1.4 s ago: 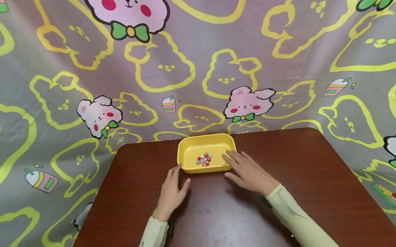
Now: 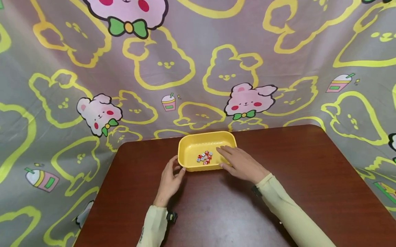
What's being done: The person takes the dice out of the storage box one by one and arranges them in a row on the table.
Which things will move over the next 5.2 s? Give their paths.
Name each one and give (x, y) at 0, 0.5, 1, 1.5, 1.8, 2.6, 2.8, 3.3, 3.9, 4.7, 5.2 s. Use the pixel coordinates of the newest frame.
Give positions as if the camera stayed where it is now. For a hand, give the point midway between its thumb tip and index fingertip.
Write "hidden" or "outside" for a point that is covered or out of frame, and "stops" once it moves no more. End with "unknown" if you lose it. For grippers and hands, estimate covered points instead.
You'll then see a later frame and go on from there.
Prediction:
right hand: (218, 157) (214, 155) (213, 153) (211, 151) (211, 150) (210, 149) (210, 149) (208, 148) (210, 151) stops

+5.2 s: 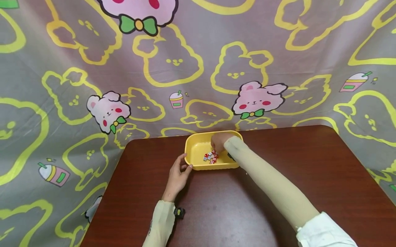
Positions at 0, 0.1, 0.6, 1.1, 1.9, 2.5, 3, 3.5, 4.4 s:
white die: hidden hidden hidden hidden (214, 149) (214, 147) (211, 148) (208, 152) (206, 159)
right hand: (219, 150) (219, 151) (220, 151) (218, 150) (218, 148) (215, 146) (212, 146) (208, 151) (208, 159)

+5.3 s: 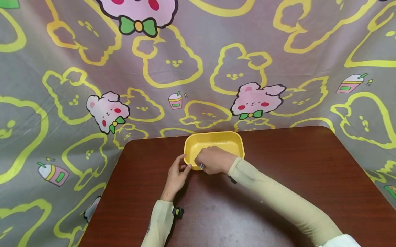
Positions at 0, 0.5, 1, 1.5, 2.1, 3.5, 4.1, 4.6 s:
white die: (202, 166) (201, 170) (200, 173) (200, 176) (199, 180) (199, 187) stops
right hand: (204, 168) (203, 171) (201, 173) (201, 176) (200, 181) (200, 188) stops

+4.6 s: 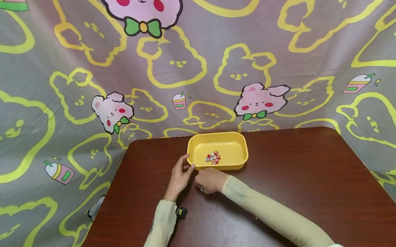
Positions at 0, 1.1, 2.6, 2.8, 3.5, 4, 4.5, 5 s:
right hand: (204, 189) (205, 190) (201, 184) (202, 181) (203, 174) (201, 169) (202, 162) (204, 157)

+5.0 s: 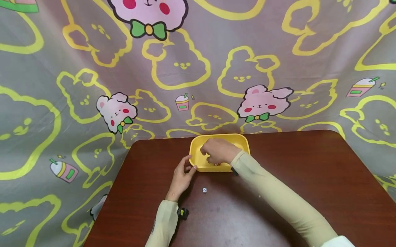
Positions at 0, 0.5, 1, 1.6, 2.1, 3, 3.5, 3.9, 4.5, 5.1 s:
right hand: (206, 158) (208, 153) (210, 150) (211, 148) (211, 148) (213, 149) (214, 152) (215, 154) stops

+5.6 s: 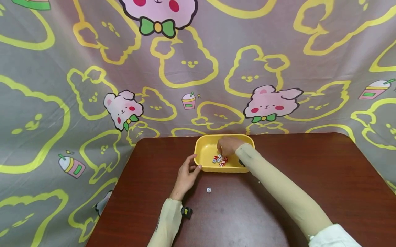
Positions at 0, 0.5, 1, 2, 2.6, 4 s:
red die: hidden (221, 150) (220, 147) (217, 146) (216, 148) (214, 160)
right hand: (222, 156) (221, 155) (220, 152) (216, 151) (215, 152) (215, 163)

